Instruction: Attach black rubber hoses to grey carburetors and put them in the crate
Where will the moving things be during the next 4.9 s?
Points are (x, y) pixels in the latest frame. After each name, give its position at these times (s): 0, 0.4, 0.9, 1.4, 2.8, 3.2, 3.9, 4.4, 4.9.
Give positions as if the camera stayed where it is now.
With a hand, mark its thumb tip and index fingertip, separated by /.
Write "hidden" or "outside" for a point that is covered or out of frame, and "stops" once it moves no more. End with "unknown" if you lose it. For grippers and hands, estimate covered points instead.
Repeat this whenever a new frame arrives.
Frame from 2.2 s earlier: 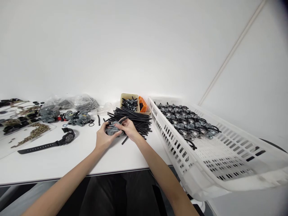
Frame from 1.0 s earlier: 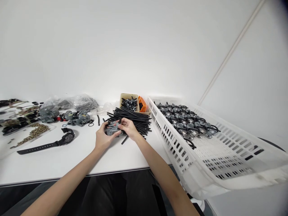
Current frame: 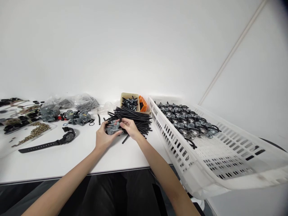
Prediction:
short black rubber hose: (121, 119) (121, 119) (122, 117) (122, 118) (121, 119) (123, 120) (120, 119) (113, 118) (106, 117)
left hand: (121, 130)/(110, 122) (121, 130)/(110, 122) (121, 129)/(109, 122) (121, 130)/(109, 122) (119, 129)/(112, 124) (120, 130)/(113, 124) (119, 129)/(113, 124) (110, 123)/(110, 121) (101, 121)/(114, 120)
right hand: (119, 123)/(116, 122) (118, 123)/(116, 121) (118, 123)/(116, 121) (117, 124)/(117, 122) (120, 120)/(118, 118) (119, 122)/(121, 121) (121, 120)/(117, 120) (113, 129)/(114, 118) (117, 125)/(115, 120)

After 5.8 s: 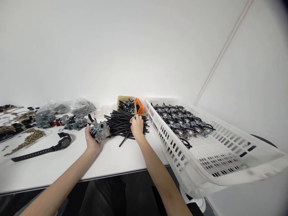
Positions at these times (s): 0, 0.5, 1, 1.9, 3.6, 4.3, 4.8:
long black rubber hose: (134, 121) (139, 116) (132, 118) (121, 126) (127, 126) (131, 126) (132, 127)
left hand: (89, 124)/(100, 123) (91, 124)/(100, 123) (90, 125)/(98, 123) (89, 125)/(100, 124) (87, 125)/(95, 125) (88, 126)/(93, 125) (88, 126)/(90, 124)
right hand: (132, 120)/(129, 121) (139, 112)/(137, 110) (131, 114)/(129, 113) (108, 133)/(113, 133) (109, 129)/(114, 136) (110, 131)/(113, 138) (109, 132)/(112, 137)

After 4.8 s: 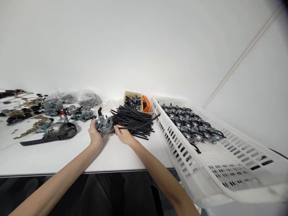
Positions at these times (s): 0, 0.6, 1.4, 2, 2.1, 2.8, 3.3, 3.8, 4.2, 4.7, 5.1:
grey carburetor: (104, 125) (106, 125) (110, 127) (111, 130) (112, 132) (113, 134) (112, 125) (104, 123) (106, 124) stops
short black rubber hose: (99, 112) (99, 110) (105, 112) (109, 114) (111, 116) (112, 119) (107, 110) stops
long black rubber hose: (139, 125) (130, 116) (115, 117) (99, 124) (98, 125) (96, 134) (108, 131) (113, 130) stops
left hand: (94, 119)/(96, 118) (97, 118)/(105, 118) (103, 117)/(114, 120) (100, 118)/(116, 123) (106, 119)/(115, 124) (108, 120)/(115, 124) (106, 117)/(111, 118) (102, 118)/(102, 117) (103, 118)/(103, 116) stops
right hand: (115, 127)/(117, 133) (115, 126)/(121, 125) (113, 132)/(119, 121) (114, 139)/(112, 118) (114, 142)/(112, 119) (116, 146)/(112, 119) (117, 126)/(119, 115) (112, 133)/(112, 131) (118, 127)/(115, 127) (117, 127)/(115, 129) (112, 130)/(115, 121)

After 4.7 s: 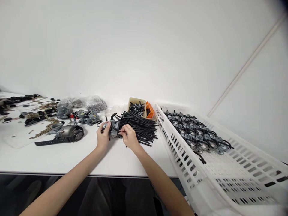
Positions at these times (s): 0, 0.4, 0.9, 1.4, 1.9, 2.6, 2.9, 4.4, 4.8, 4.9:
grey carburetor: (112, 129) (112, 128) (114, 130) (115, 131) (113, 132) (114, 133) (115, 134) (121, 143) stops
short black rubber hose: (113, 115) (113, 114) (116, 117) (112, 116) (110, 115) (113, 116) (115, 118) (126, 127) stops
long black rubber hose: (118, 134) (117, 134) (116, 134) (115, 133) (112, 134) (114, 136) (114, 137) (118, 148) (117, 150) (116, 150)
left hand: (109, 123)/(109, 122) (110, 122)/(110, 121) (112, 123)/(113, 122) (108, 120)/(116, 122) (103, 119)/(118, 123) (106, 121)/(119, 128) (109, 122)/(123, 128) (117, 126)/(128, 133) (116, 126)/(128, 136) (116, 126)/(128, 136)
right hand: (121, 132)/(120, 134) (117, 134)/(120, 126) (116, 134)/(119, 121) (123, 127)/(124, 122) (117, 140)/(121, 140) (120, 134)/(118, 125) (121, 135)/(118, 126) (126, 127)/(124, 129) (127, 128)/(125, 131) (126, 128)/(124, 131)

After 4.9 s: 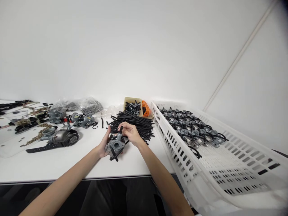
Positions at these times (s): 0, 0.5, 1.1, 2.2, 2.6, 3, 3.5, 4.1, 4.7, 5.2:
grey carburetor: (116, 146) (109, 130) (128, 121) (204, 150) (199, 148) (195, 146) (199, 146) stops
short black rubber hose: (121, 129) (105, 116) hidden hidden hidden hidden hidden hidden hidden hidden
long black rubber hose: (112, 151) (102, 135) (118, 122) hidden hidden hidden hidden hidden hidden hidden
left hand: (111, 127)/(124, 136) (95, 124)/(105, 124) (107, 128)/(108, 121) (118, 135)/(118, 126) (120, 135)/(120, 127) (121, 136)/(121, 128) (120, 135)/(120, 128) (119, 134)/(120, 129) (77, 128)/(77, 125) (43, 133)/(39, 131)
right hand: (120, 128)/(119, 132) (110, 142)/(117, 119) (123, 130)/(136, 115) (203, 158)/(200, 144) (198, 151)/(197, 144) (195, 146)/(194, 142) (214, 136)/(211, 127) (134, 146)/(128, 143) (134, 119)/(131, 117) (135, 120)/(132, 119)

